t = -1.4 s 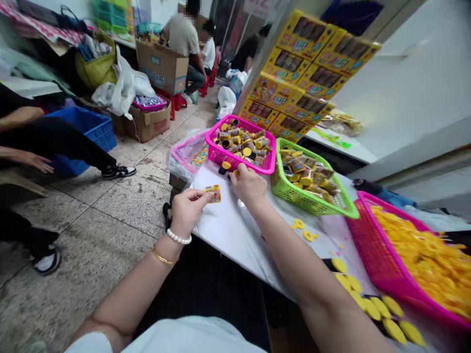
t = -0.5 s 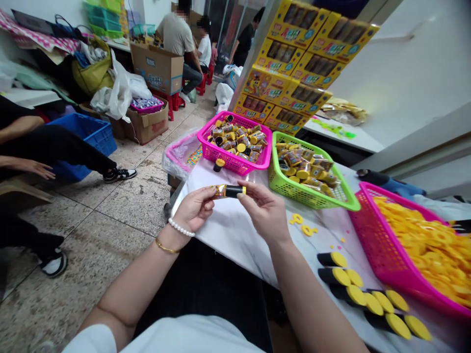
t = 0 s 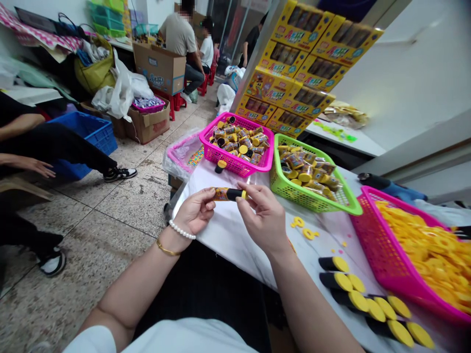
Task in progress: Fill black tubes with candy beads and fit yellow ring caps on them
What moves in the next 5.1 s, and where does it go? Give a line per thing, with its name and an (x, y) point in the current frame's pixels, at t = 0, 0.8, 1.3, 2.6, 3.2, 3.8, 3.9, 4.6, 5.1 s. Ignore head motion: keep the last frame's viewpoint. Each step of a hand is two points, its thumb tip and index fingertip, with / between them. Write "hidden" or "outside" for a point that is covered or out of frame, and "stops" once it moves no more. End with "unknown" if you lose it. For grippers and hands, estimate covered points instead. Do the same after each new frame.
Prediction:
black tube with yellow cap: (235, 195) (234, 212) (236, 215) (240, 228) hidden hidden hidden hidden hidden
yellow printed label sleeve: (220, 194) (226, 209) (231, 213) (238, 227) hidden hidden hidden hidden hidden
yellow printed label sleeve: hidden hidden hidden hidden hidden (259, 220) (256, 214) (240, 217) (215, 208)
left hand: (215, 193)/(215, 191) (237, 213)/(234, 205) (240, 213)/(237, 208) (242, 214)/(233, 230) (242, 217)/(236, 215) (261, 224)/(250, 221) (257, 220)/(250, 217) (235, 213)/(232, 216) (215, 205)/(211, 209)
right hand: (240, 198)/(236, 183) (238, 219)/(237, 207) (240, 223)/(241, 214) (245, 229)/(244, 221) (299, 190)/(299, 177) (267, 223)/(263, 222) (257, 220)/(261, 207) (249, 218)/(245, 232) (222, 202)/(222, 214)

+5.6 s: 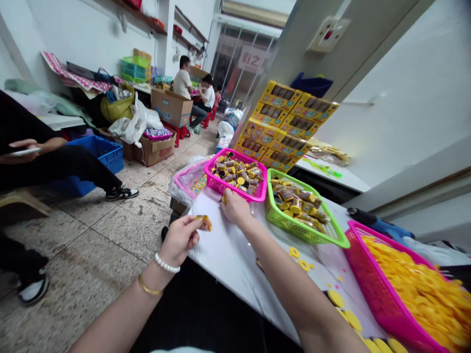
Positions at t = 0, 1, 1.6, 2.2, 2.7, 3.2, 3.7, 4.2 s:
black tube with yellow cap: (224, 199) (239, 226) (236, 237) (239, 240) (234, 243) (238, 241) (236, 243) (238, 235)
yellow printed label sleeve: (205, 223) (227, 223) (231, 233) (237, 238) (233, 241) (237, 241) (235, 242) (236, 233)
left hand: (207, 219)/(202, 224) (223, 217)/(219, 216) (240, 234)/(234, 231) (239, 228)/(234, 239) (240, 227)/(230, 239) (243, 231)/(233, 237) (242, 233)/(231, 243) (240, 229)/(236, 236)
right hand: (221, 203)/(222, 196) (233, 232)/(241, 220) (239, 244)/(241, 235) (242, 244)/(242, 238) (238, 247)/(238, 240) (234, 250)/(236, 235) (241, 250)/(242, 244) (237, 245)/(240, 235)

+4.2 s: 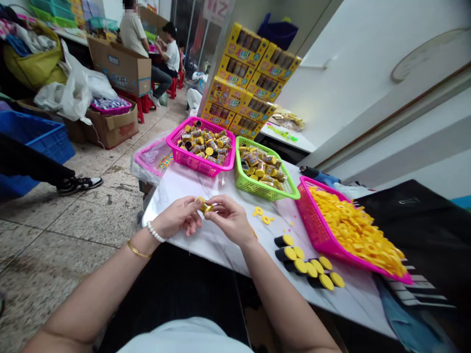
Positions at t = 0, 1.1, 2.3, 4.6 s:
yellow printed label sleeve: hidden (234, 218) hidden (249, 267)
left hand: (206, 201)/(205, 208) (228, 216)/(219, 217) (257, 215)/(254, 214) (252, 282)/(233, 271)
right hand: (205, 216)/(208, 206) (241, 222)/(236, 221) (276, 256)/(282, 244) (260, 284)/(256, 285)

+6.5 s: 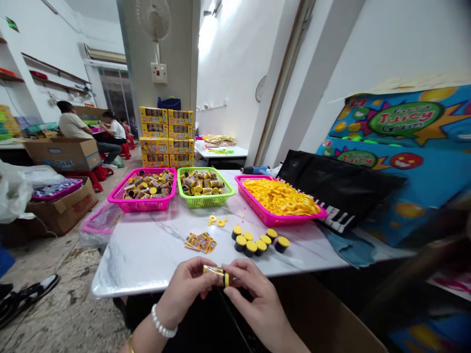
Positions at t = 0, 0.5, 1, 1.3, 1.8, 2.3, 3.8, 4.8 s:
black tube with yellow cap: (220, 278) (211, 270) (209, 278) (201, 253) hidden hidden hidden hidden
yellow printed label sleeve: (213, 275) (210, 270) (210, 278) (202, 252) hidden hidden hidden hidden
left hand: (225, 274)/(222, 271) (220, 277)/(217, 270) (209, 259)/(213, 275) (195, 239)/(206, 250) (194, 248)/(199, 254) (209, 244)/(206, 246) (204, 266)/(207, 271) (217, 265)/(214, 268)
right hand: (229, 286)/(222, 269) (219, 281)/(221, 271) (216, 277)/(213, 270) (200, 251)/(193, 243) (245, 226)/(246, 227) (219, 275)/(215, 277) (222, 258)/(223, 276) (265, 253)/(262, 241)

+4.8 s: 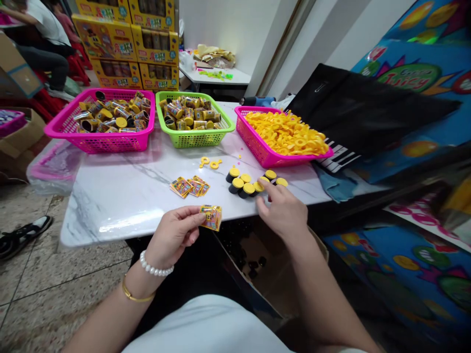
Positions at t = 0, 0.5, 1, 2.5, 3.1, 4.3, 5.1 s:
black tube with yellow cap: (258, 187) (258, 189) (228, 211) (207, 220) (198, 214) (188, 218) hidden
yellow printed label sleeve: (210, 217) (213, 210) (211, 208) (206, 218) (197, 213) (192, 216) hidden
left hand: (211, 214)/(205, 214) (216, 207)/(210, 208) (212, 200)/(205, 206) (210, 223)/(210, 211) (199, 216)/(196, 209) (189, 203)/(191, 216) (184, 199)/(186, 203)
right hand: (261, 194)/(259, 182) (256, 192)/(256, 189) (236, 210)/(238, 199) (219, 229)/(214, 219) (205, 224)/(206, 211) (203, 217)/(203, 214) (190, 108)/(194, 102)

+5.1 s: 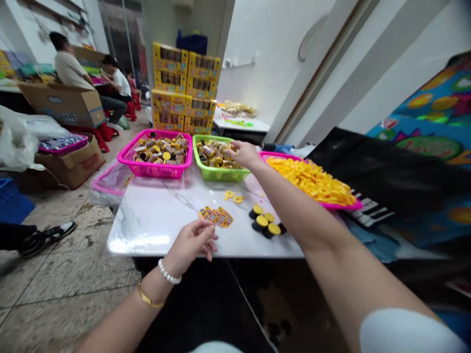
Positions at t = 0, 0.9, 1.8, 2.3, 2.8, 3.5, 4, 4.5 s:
black tube with yellow cap: (272, 230) (272, 230) (272, 230) (272, 230) (264, 245) (252, 244) (240, 248) (234, 241)
yellow printed label sleeve: hidden (205, 214) (234, 246) (231, 247) (237, 242) (237, 241) (236, 247) (232, 240)
left hand: (219, 230)/(215, 233) (201, 212)/(200, 214) (227, 242)/(228, 246) (232, 241)/(223, 246) (239, 238)/(230, 240) (237, 236)/(231, 243) (248, 258)/(241, 245) (239, 247)/(237, 240)
right hand: (226, 153)/(228, 148) (248, 265)/(240, 265) (238, 239)/(231, 251) (257, 238)/(260, 235) (268, 248)/(263, 235) (253, 248)/(256, 238) (248, 258)/(246, 238) (241, 249)/(240, 234)

